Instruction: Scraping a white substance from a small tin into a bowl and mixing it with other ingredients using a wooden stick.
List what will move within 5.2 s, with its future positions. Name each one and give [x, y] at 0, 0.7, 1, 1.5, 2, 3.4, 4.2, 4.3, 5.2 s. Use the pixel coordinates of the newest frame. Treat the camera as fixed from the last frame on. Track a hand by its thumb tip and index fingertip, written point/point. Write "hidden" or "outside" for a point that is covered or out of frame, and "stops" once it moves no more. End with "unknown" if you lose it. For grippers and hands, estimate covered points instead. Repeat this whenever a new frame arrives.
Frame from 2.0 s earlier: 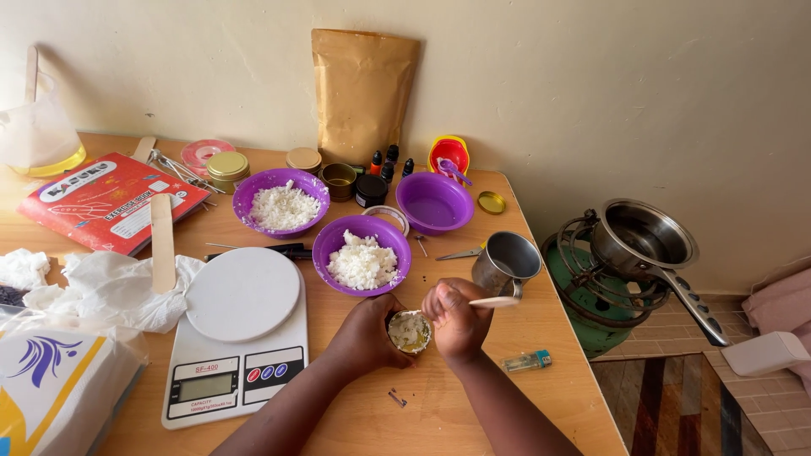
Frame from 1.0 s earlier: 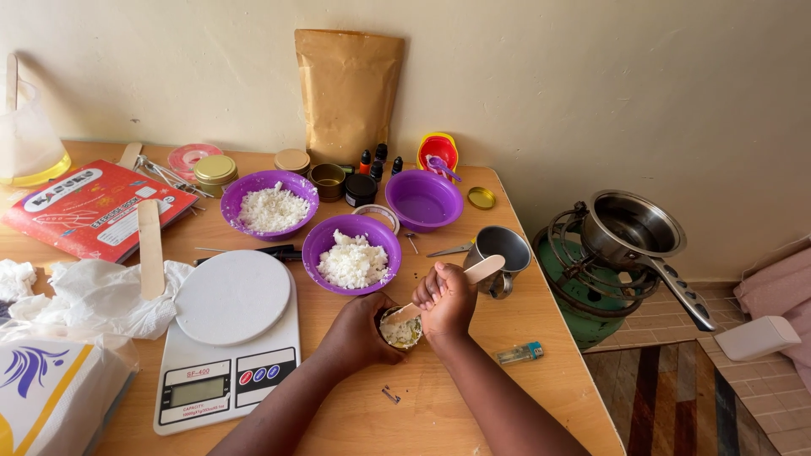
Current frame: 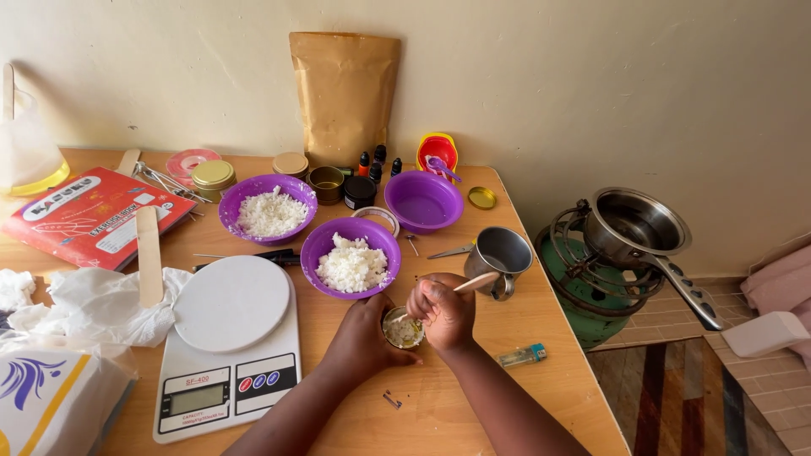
flat wooden stick: [454, 293] [446, 314] [454, 301] [434, 306] [438, 309] [433, 287] [438, 302] [437, 302] [441, 294]
left hand: [419, 364]/[390, 316] [411, 363]/[400, 319] [407, 364]/[405, 326] [404, 365]/[403, 323] [408, 362]/[402, 330] [408, 372]/[405, 333] [412, 364]/[405, 318] [413, 362]/[403, 327] [410, 360]/[405, 325]
right hand: [425, 283]/[436, 312] [424, 297]/[429, 325] [439, 282]/[441, 313] [397, 310]/[424, 328] [419, 289]/[423, 321] [410, 294]/[430, 310] [416, 290]/[424, 317] stops

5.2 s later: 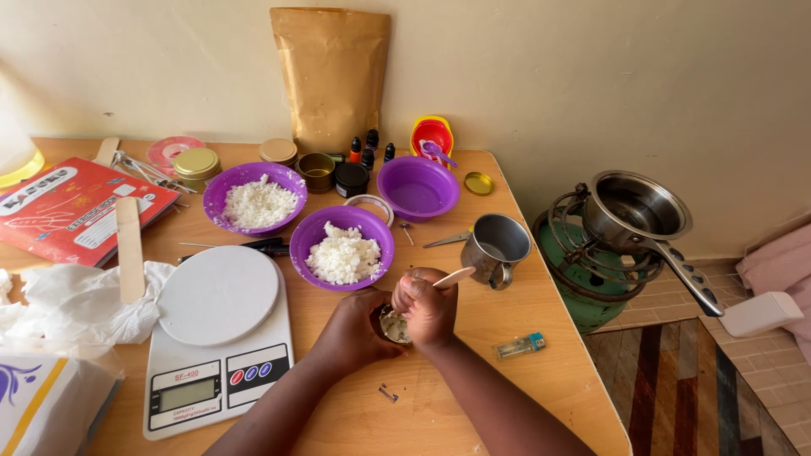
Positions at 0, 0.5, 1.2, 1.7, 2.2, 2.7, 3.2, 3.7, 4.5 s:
small gold metal tin: [395, 326] [402, 326] [394, 326] [392, 324] [394, 327] [372, 291] [336, 237] [332, 238] hidden
flat wooden stick: [435, 286] [429, 270] [444, 299] [448, 298] [447, 286] [460, 276] [404, 272] [398, 276] [394, 280]
left hand: [405, 354]/[398, 318] [410, 356]/[402, 314] [405, 353]/[396, 315] [401, 358]/[393, 306] [400, 360]/[400, 309] [386, 316]/[367, 253] [324, 250]/[352, 215] [315, 246]/[344, 217] [322, 250]/[350, 222]
right hand: [405, 280]/[417, 306] [405, 282]/[424, 292] [418, 279]/[424, 311] [427, 279]/[429, 310] [417, 285]/[434, 302] [460, 263]/[432, 284] [399, 266]/[386, 243] [393, 269]/[379, 246] [389, 276]/[376, 252]

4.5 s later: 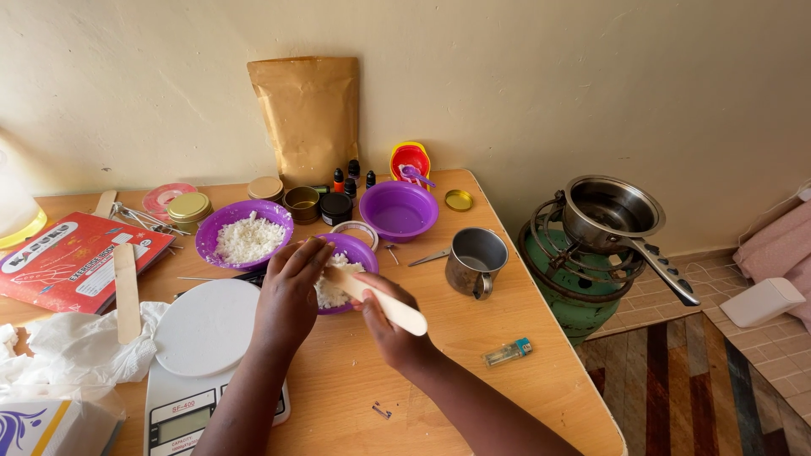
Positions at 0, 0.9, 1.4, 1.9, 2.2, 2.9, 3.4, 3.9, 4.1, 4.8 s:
small gold metal tin: hidden hidden [330, 252] [319, 251] [298, 253] [301, 255] [384, 347] stops
flat wooden stick: [374, 299] [384, 293] [398, 272] [377, 294] [388, 276] [408, 265] [451, 278] [389, 312] [392, 304] [408, 329]
left hand: [307, 277]/[331, 248] [309, 276]/[331, 247] [322, 272]/[344, 251] [313, 270]/[335, 250] [289, 270]/[292, 231] [305, 274]/[287, 238] [388, 376]/[387, 325] [386, 383]/[381, 350] [393, 383]/[385, 337] [385, 382]/[395, 341]
right hand: [368, 295]/[354, 273] [374, 287]/[361, 271] [377, 268]/[378, 265] [354, 294]/[360, 287] [375, 276]/[377, 274] [415, 257]/[395, 255] [467, 255]/[437, 273] [373, 298]/[374, 306] [376, 281]/[371, 312] [384, 309]/[395, 342]

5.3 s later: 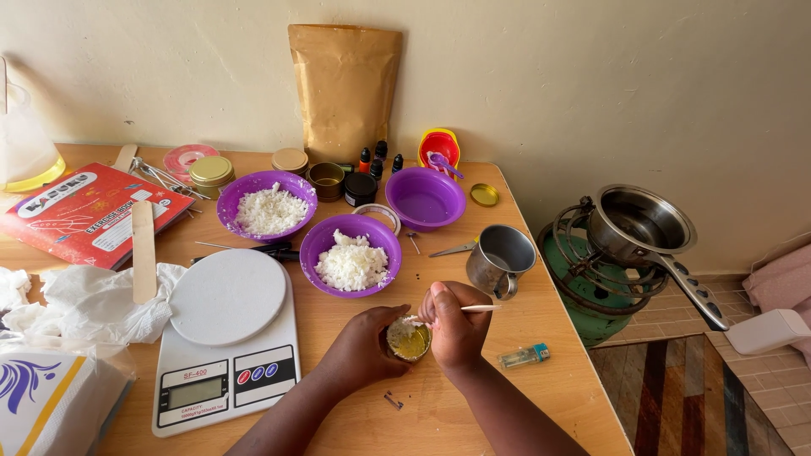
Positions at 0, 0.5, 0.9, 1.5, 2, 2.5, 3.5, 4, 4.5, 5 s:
small gold metal tin: [408, 339] [406, 340] [406, 341] [401, 339] [407, 339] [406, 340] [405, 337] [391, 340] [408, 336] [384, 331]
flat wooden stick: [454, 312] [448, 314] [441, 300] [434, 314] [452, 301] [436, 304] [443, 311] [420, 339] [451, 294] [417, 353]
left hand: [408, 370]/[411, 310] [408, 372]/[414, 316] [405, 369]/[415, 332] [406, 366]/[400, 341] [407, 370]/[409, 338] [409, 371]/[400, 342] [408, 371]/[413, 334] [402, 358]/[388, 344] [407, 369]/[415, 325] [401, 351]/[391, 342]
right hand: [437, 287]/[439, 324] [431, 292]/[438, 325] [422, 280]/[429, 310] [408, 297]/[416, 329] [436, 282]/[444, 313] [411, 311]/[434, 318] [419, 297]/[433, 324] [389, 319]/[412, 345] [442, 270]/[448, 298] [382, 333]/[412, 353]

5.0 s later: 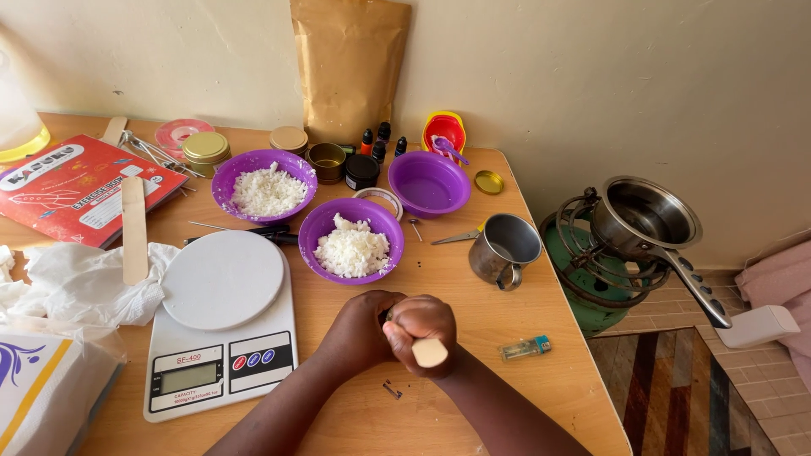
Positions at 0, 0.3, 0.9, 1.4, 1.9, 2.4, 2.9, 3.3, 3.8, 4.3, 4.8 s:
small gold metal tin: [385, 319] [388, 326] [407, 322] [403, 325] [403, 324] [406, 330] [406, 326] [405, 327] [406, 322] [403, 323] [410, 324]
flat wooden stick: [421, 345] [413, 316] [460, 293] [451, 318] [452, 298] [447, 294] [462, 297] [452, 293] [450, 293] [450, 292] [458, 294]
left hand: [402, 340]/[392, 331] [405, 347]/[403, 316] [409, 356]/[409, 313] [404, 351]/[403, 326] [410, 351]/[406, 321] [408, 357]/[404, 331] [406, 358]/[415, 315] [409, 358]/[402, 327] [413, 352]/[397, 316] [412, 353]/[401, 313] [415, 351]/[406, 309]
right hand: [385, 323]/[415, 344] [381, 298]/[416, 322] [451, 268]/[452, 303] [424, 298]/[428, 323] [421, 284]/[431, 310] [416, 291]/[431, 314] [436, 282]/[444, 311] [425, 299]/[442, 311] [430, 282]/[427, 312] [428, 274]/[432, 305] [431, 283]/[447, 308]

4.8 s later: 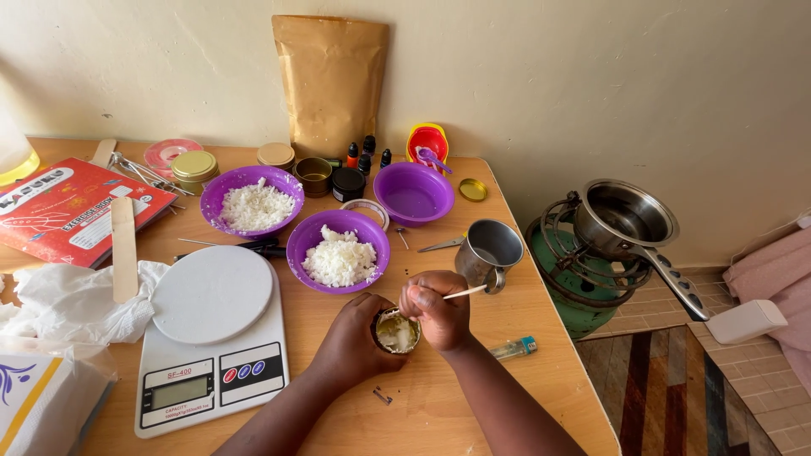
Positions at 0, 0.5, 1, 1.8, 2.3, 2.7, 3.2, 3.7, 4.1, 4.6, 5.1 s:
small gold metal tin: [397, 332] [352, 265] [345, 244] [320, 236] [331, 242] [321, 236] [333, 244] [325, 241] stops
flat wooden stick: [438, 299] [409, 301] [384, 308] [366, 303] [367, 304] [387, 284] [376, 306] [381, 294] [376, 296] [374, 288] [376, 290]
left hand: [402, 359]/[392, 318] [362, 283]/[342, 236] [324, 256]/[345, 228] [300, 257]/[323, 214] [311, 257]/[335, 221] [304, 258]/[317, 212] [310, 263]/[332, 223] [301, 266]/[321, 221] [305, 259]/[319, 219] [303, 251]/[319, 222] [305, 259]/[318, 224]
right hand: [412, 290]/[429, 314] [408, 300]/[387, 281] [373, 304]/[356, 295] [363, 303]/[344, 283] [360, 296]/[345, 274] [383, 282]/[372, 259] [362, 292]/[350, 272] [379, 289]/[369, 269] [365, 295]/[357, 273] [364, 284]/[355, 269] [366, 288]/[350, 267]

